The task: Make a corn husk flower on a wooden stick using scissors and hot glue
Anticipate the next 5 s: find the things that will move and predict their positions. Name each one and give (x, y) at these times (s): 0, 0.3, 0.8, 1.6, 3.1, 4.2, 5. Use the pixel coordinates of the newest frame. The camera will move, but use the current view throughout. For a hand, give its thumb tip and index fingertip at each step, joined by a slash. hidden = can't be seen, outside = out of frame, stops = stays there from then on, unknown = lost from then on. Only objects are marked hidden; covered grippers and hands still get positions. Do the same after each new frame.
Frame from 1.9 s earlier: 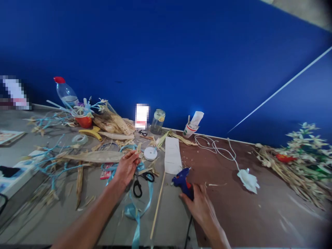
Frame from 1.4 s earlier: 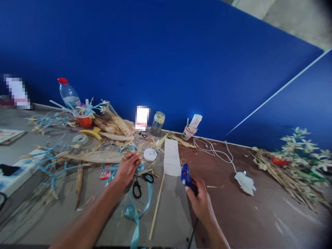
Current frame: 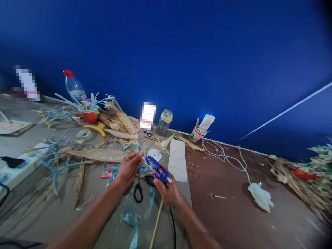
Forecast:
blue hot glue gun: (159, 170) (158, 170) (157, 170) (158, 169) (160, 170) (178, 180) (185, 194)
right hand: (154, 179)/(156, 177) (154, 179)/(156, 177) (154, 179)/(155, 175) (154, 179)/(155, 176) (156, 178)/(157, 179) (178, 192)/(179, 182) (187, 189)/(190, 179)

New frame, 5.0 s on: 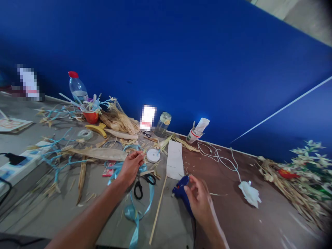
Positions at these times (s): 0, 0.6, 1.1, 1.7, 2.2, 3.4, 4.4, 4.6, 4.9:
corn husk flower piece: (142, 151) (146, 156) (147, 156) (149, 156) (149, 157) (151, 158) (153, 158) (154, 157) (149, 156)
left hand: (146, 153)/(144, 156) (149, 156)/(148, 159) (149, 156)/(146, 159) (148, 158)/(149, 157) (147, 160)/(149, 161) (147, 159)/(148, 161) (148, 159)/(148, 161) (147, 158)/(148, 160) (144, 156)/(144, 157)
right hand: (185, 186)/(187, 177) (150, 157)/(149, 157) (149, 158)/(149, 159) (151, 155)/(151, 158) (150, 156)/(150, 161) (157, 153)/(158, 158) (158, 151)/(161, 160) (163, 151)/(165, 159) (168, 148)/(161, 155)

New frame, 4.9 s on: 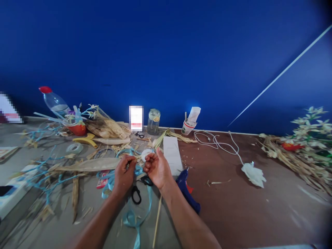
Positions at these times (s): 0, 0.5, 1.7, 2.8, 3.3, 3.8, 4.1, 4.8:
left hand: (135, 160)/(136, 161) (138, 162)/(140, 164) (133, 160)/(135, 160) (136, 158)/(137, 165) (140, 161)/(143, 166) (142, 162)/(142, 164) (144, 162)/(143, 166) (145, 164)/(144, 166)
right hand: (158, 148)/(152, 157) (144, 156)/(146, 161) (153, 151)/(151, 159) (142, 158)/(141, 158) (143, 159)/(144, 162) (144, 159)/(143, 160) (146, 156)/(147, 162) (145, 158)/(150, 163)

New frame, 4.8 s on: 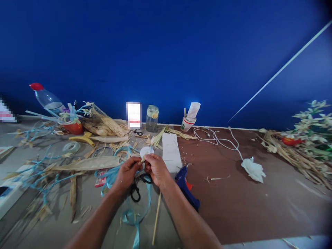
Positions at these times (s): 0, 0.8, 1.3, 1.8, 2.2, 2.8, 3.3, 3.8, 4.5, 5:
corn husk flower piece: (143, 160) (143, 161) (144, 161) (139, 157) (139, 154) (126, 148) (122, 147) (117, 147) (129, 149) (135, 151)
left hand: (143, 162)/(143, 164) (144, 162)/(143, 163) (144, 165)/(142, 164) (137, 160)/(137, 160) (139, 159)/(139, 160) (129, 155)/(126, 154) (126, 154)/(122, 153) (119, 152)/(116, 152) (127, 154)/(127, 154) (132, 157)/(131, 156)
right hand: (144, 156)/(148, 161) (143, 156)/(148, 161) (147, 153)/(151, 159) (155, 147)/(158, 154) (141, 158)/(142, 159) (148, 153)/(146, 157) (152, 149)/(152, 151) (148, 154)/(149, 155) (152, 167)/(151, 168) (149, 164)/(152, 164)

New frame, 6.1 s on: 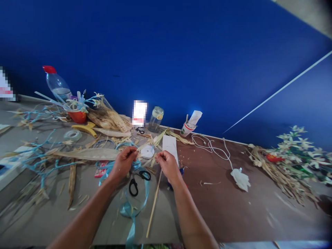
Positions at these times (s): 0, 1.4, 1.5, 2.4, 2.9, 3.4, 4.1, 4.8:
black-handled scissors: (136, 178) (136, 178) (136, 178) (136, 181) (149, 166) (161, 160) (163, 153) (158, 156)
corn husk flower piece: (141, 147) (132, 142) (131, 142) (129, 141) (130, 141) (138, 148) (145, 150) (145, 150)
left hand: (140, 154)/(139, 152) (129, 149)/(129, 148) (127, 148)/(127, 147) (126, 147)/(126, 146) (126, 147)/(126, 146) (134, 151)/(135, 151) (141, 153)/(140, 155) (141, 154)/(140, 154)
right hand: (156, 156)/(154, 159) (146, 164)/(146, 170) (139, 175)/(142, 175) (137, 181)/(140, 178) (147, 170)/(148, 161) (155, 158)/(157, 154) (157, 155)/(161, 150) (152, 158)/(155, 153)

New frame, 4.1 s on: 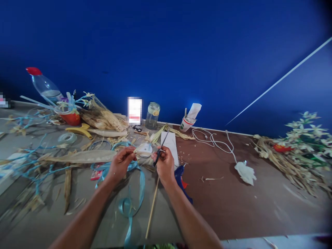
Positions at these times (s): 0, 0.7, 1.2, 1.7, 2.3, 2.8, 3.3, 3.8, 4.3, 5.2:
black-handled scissors: (159, 151) (155, 155) (145, 161) (143, 163) (143, 166) (142, 168) (143, 169) (142, 169) (143, 166) (138, 177)
corn husk flower piece: (140, 150) (140, 150) (128, 142) (127, 144) (128, 145) (129, 147) (129, 147) (129, 148) (128, 145) (133, 146)
left hand: (136, 154)/(135, 155) (136, 154)/(135, 154) (124, 147)/(122, 146) (122, 147)/(122, 147) (125, 149)/(125, 151) (128, 150)/(127, 151) (127, 150)/(127, 151) (128, 151)/(127, 152) (127, 149)/(126, 148) (131, 152)/(131, 151)
right hand: (153, 155)/(158, 148) (148, 158)/(151, 152) (139, 169)/(140, 162) (138, 173)/(137, 168) (138, 174)/(137, 170) (137, 175)/(138, 171) (138, 174)/(139, 172) (139, 176)/(139, 173) (142, 175)/(143, 165) (140, 173)/(139, 168)

